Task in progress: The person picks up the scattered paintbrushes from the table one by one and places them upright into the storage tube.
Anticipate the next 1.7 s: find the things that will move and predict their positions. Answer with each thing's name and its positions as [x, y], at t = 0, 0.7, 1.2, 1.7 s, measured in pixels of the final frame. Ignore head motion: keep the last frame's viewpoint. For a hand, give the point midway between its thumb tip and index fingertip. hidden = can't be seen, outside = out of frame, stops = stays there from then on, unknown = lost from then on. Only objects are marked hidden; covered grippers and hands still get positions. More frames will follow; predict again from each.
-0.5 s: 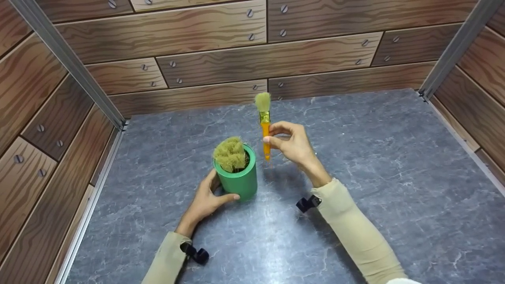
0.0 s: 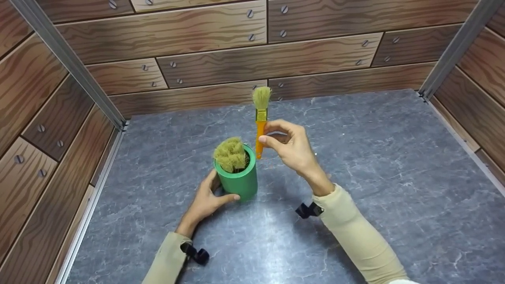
paintbrush with orange handle: [260, 123] [248, 135] hidden hidden
right hand: [267, 138] [255, 148] [254, 150] [249, 153]

